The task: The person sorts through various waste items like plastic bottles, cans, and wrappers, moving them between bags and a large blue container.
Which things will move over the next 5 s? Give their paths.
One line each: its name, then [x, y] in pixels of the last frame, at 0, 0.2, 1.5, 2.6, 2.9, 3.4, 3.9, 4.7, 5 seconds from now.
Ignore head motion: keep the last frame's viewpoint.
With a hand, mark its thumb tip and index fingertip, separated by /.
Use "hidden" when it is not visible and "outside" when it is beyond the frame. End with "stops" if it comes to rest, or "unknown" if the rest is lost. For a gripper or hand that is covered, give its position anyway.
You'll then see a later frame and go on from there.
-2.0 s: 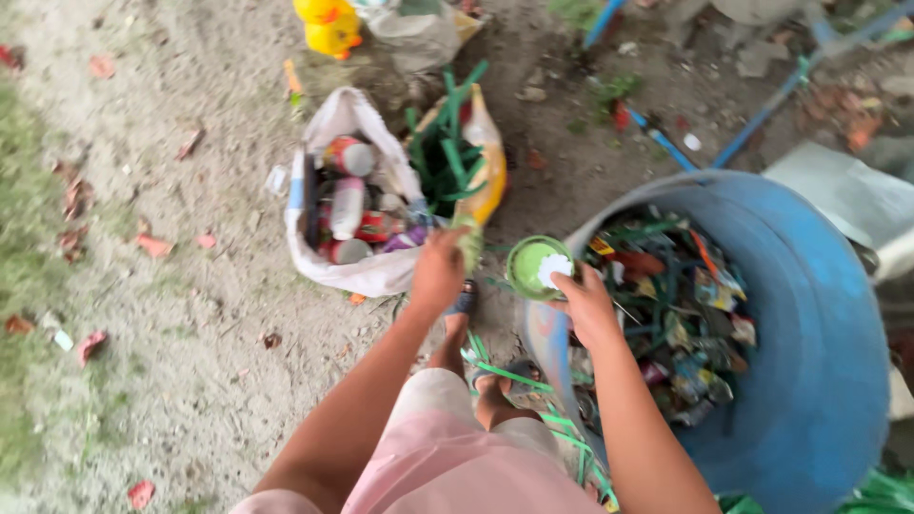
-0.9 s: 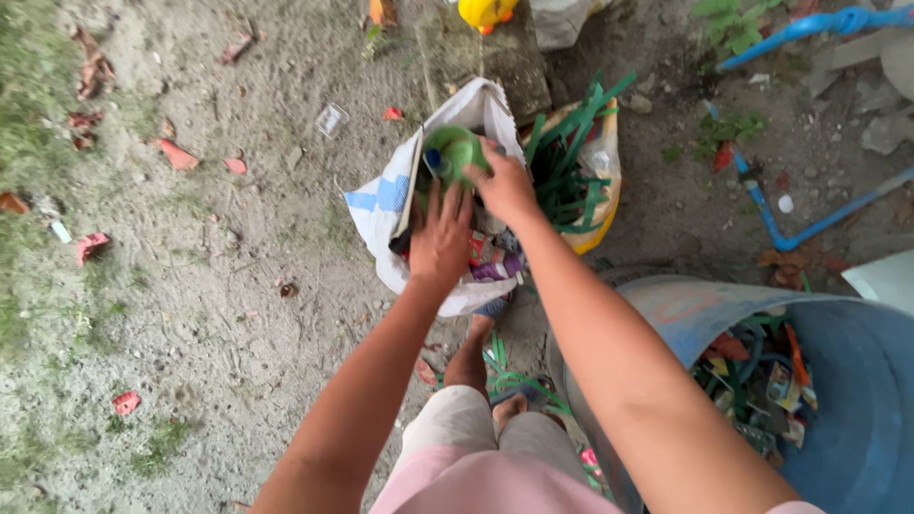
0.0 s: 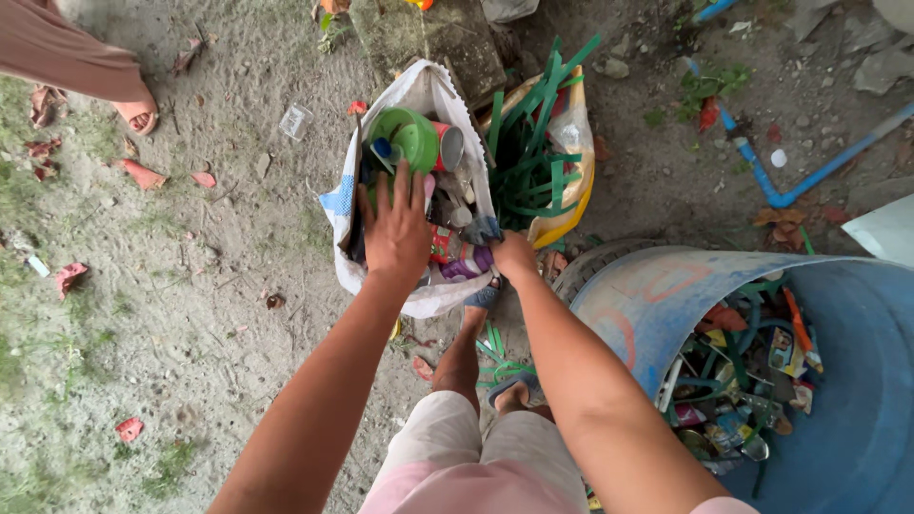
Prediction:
white woven sack with blue stripe: [411, 193] [419, 186] [429, 171] [405, 219] stops
left hand: [422, 221]/[416, 168] [421, 217]/[414, 168] [301, 239]/[312, 248] [432, 222]/[425, 212] [611, 314]/[615, 297] [708, 422]/[717, 412] [641, 377]/[649, 365] [628, 386]/[635, 372] [640, 402]/[650, 392]
right hand: [492, 238]/[498, 237] [516, 237]/[518, 245] [547, 237]/[542, 249] [595, 285]/[589, 290] [716, 416]/[701, 411] outside [662, 473]/[661, 457] [728, 452]/[736, 451] [722, 450]/[733, 448]

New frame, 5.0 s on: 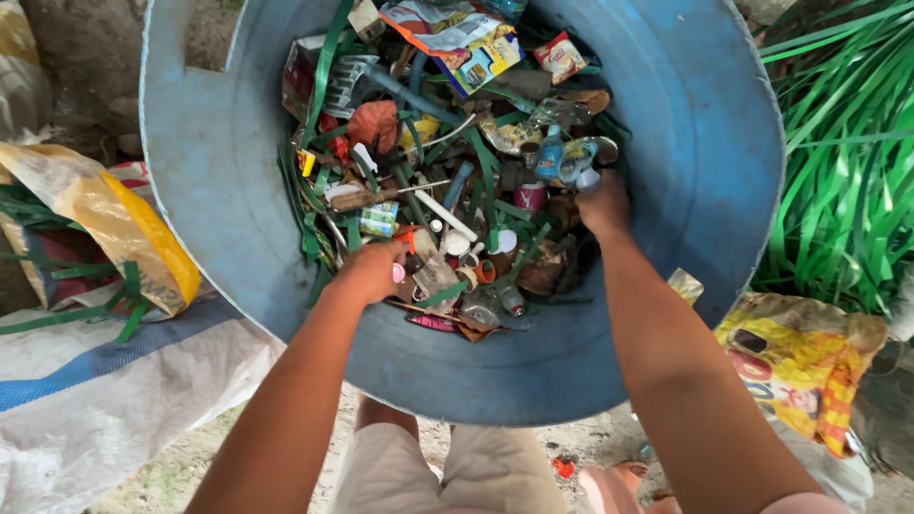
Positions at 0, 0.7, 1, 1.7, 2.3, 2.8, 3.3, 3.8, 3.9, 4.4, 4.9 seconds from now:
small pink bottle: [398, 271] [456, 243] [477, 232] [360, 256] outside outside outside stops
small white plastic bottle: [587, 178] [566, 189] [569, 190] [455, 222] [68, 286] [43, 277] [125, 340] stops
left hand: [397, 286]/[399, 264] [462, 250]/[443, 236] [471, 257]/[470, 231] [294, 303]/[331, 295] outside outside outside [72, 414]/[78, 357] [186, 380]/[190, 314] [406, 272]/[405, 243] [429, 223]/[433, 212]
right hand: [581, 193]/[593, 177] [561, 208]/[573, 195] [563, 210]/[571, 205] [334, 350]/[313, 300] outside outside outside [223, 378]/[242, 346] [313, 357]/[322, 330] [465, 250]/[472, 230] [470, 238]/[470, 226]

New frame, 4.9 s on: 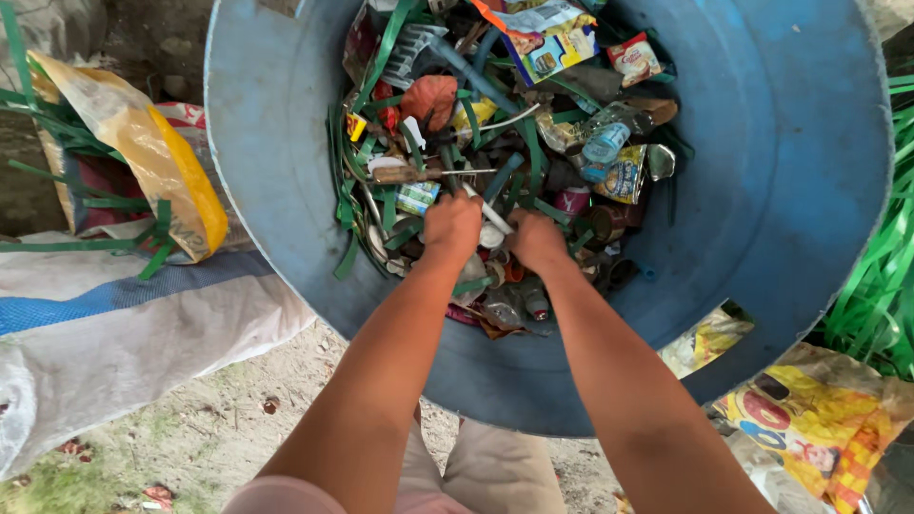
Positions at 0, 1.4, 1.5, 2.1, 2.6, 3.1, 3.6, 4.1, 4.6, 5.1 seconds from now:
white plastic sticks: [488, 211] [282, 262] [132, 279] outside [10, 368] [10, 368] hidden hidden hidden hidden
gray-green hose piece: hidden hidden hidden hidden hidden hidden hidden [427, 204] [454, 169] [350, 156]
short blue hose piece: [501, 178] [501, 178] [501, 178] [501, 178] [501, 178] [501, 178] [501, 178] [488, 205] [482, 213] [415, 238]
left hand: [467, 220]/[473, 208] outside outside outside outside outside [318, 352]/[318, 301] [446, 233]/[428, 217] [459, 208]/[464, 213] [384, 204]/[383, 208]
right hand: [511, 240]/[512, 225] [212, 370]/[235, 338] outside/[36, 375] outside outside [366, 397]/[385, 363] [509, 322]/[511, 306] [476, 214]/[497, 192] [458, 225]/[464, 210] [457, 148]/[443, 126]

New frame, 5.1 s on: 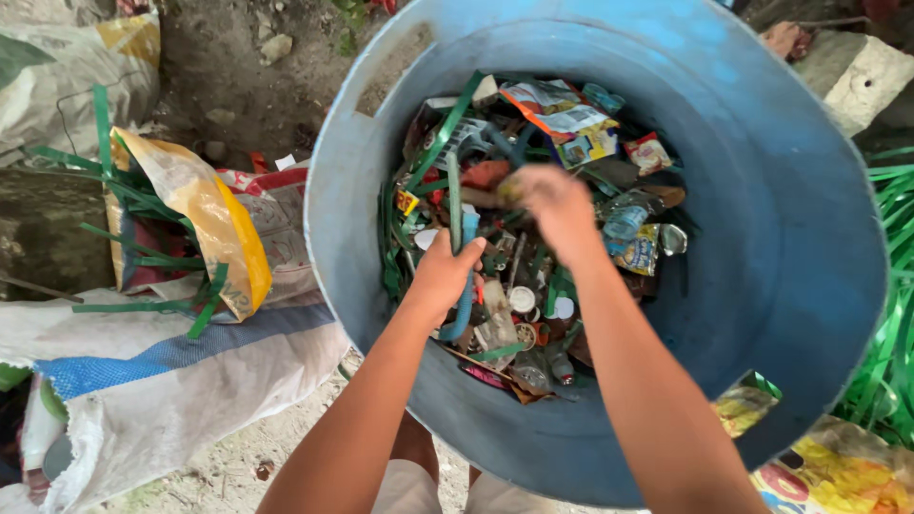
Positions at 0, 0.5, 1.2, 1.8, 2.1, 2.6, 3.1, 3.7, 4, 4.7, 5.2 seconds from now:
gray-green hose piece: [454, 203] [440, 196] [443, 197] [531, 153] [675, 332] [835, 427] outside [912, 419] outside outside outside
short blue hose piece: [466, 278] [437, 255] [437, 249] [548, 261] outside outside outside outside outside outside outside
curved blue hose piece: [506, 146] [549, 117] [544, 115] [582, 296] [718, 428] outside outside outside outside outside outside
left hand: [483, 244]/[474, 247] [471, 240]/[458, 240] [473, 236]/[471, 243] [539, 262]/[522, 227] [638, 433]/[622, 388] [799, 502]/[788, 463] outside/[886, 513] [870, 462]/[842, 445] [872, 471]/[851, 459] outside/[903, 509] outside
right hand: [534, 202]/[523, 184] [545, 147]/[552, 139] [523, 143]/[550, 131] [595, 327]/[590, 283] [676, 425]/[688, 380] [800, 469]/[777, 455] outside/[904, 513] outside outside outside outside

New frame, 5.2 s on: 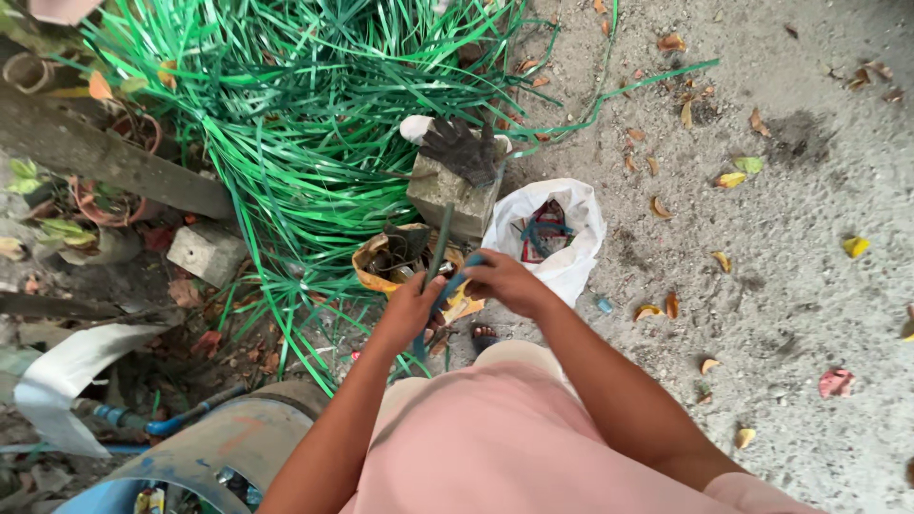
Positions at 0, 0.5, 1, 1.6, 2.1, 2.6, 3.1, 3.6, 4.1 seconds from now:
gray-green hose piece: [438, 247] [438, 255] [453, 293] hidden hidden hidden hidden hidden hidden
short blue hose piece: [444, 296] [551, 227] [512, 260] [512, 260] hidden hidden hidden hidden hidden
left hand: [441, 278]/[443, 290] [436, 286]/[434, 274] [428, 311]/[421, 298] [349, 388]/[351, 381] [319, 513]/[319, 492] outside outside outside outside
right hand: [469, 268]/[467, 268] [567, 225]/[577, 215] [480, 285]/[474, 278] [538, 303]/[548, 295] [458, 391]/[455, 387] outside outside outside [186, 488]/[171, 485]

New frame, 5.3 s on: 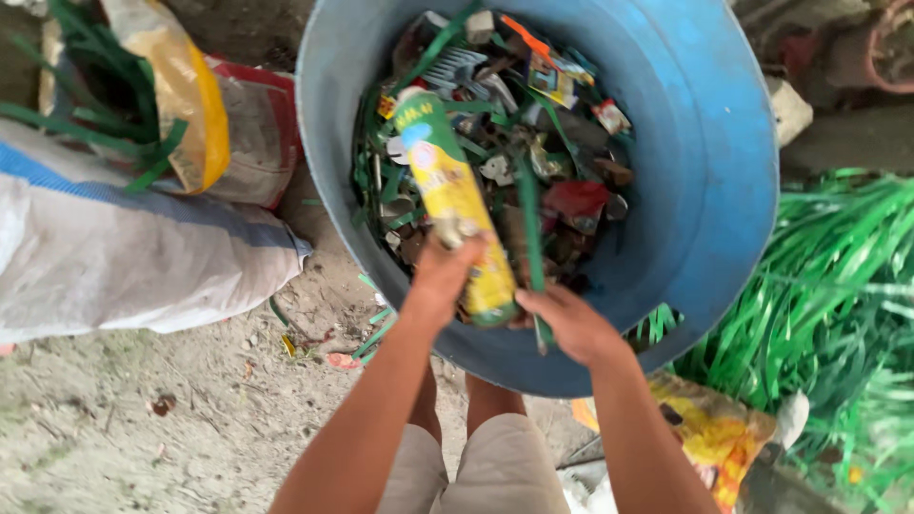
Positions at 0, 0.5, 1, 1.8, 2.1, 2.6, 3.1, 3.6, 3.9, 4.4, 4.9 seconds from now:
yellow and green aerosol can: [453, 204] [437, 204] [461, 211] [480, 211] [536, 270] [556, 363] [608, 427] [602, 471] [608, 457] [608, 457] hidden
rusty tin can: hidden [543, 277] [544, 279] [628, 359] [659, 463] outside outside outside hidden hidden hidden
green plastic strap piece: [531, 236] [398, 142] stops
left hand: [487, 238]/[477, 223] [479, 224]/[465, 218] [496, 226]/[477, 218] [546, 344]/[544, 292] [625, 436]/[629, 396] outside/[647, 484] outside outside/[653, 505] outside/[633, 500] [562, 482]/[570, 463] [433, 422]/[435, 400]
right hand: [526, 294]/[514, 294] [551, 254]/[556, 249] [530, 270]/[548, 250] [639, 378]/[649, 353] [669, 482]/[673, 470] outside outside outside outside [602, 488]/[593, 472] [552, 464]/[543, 439]

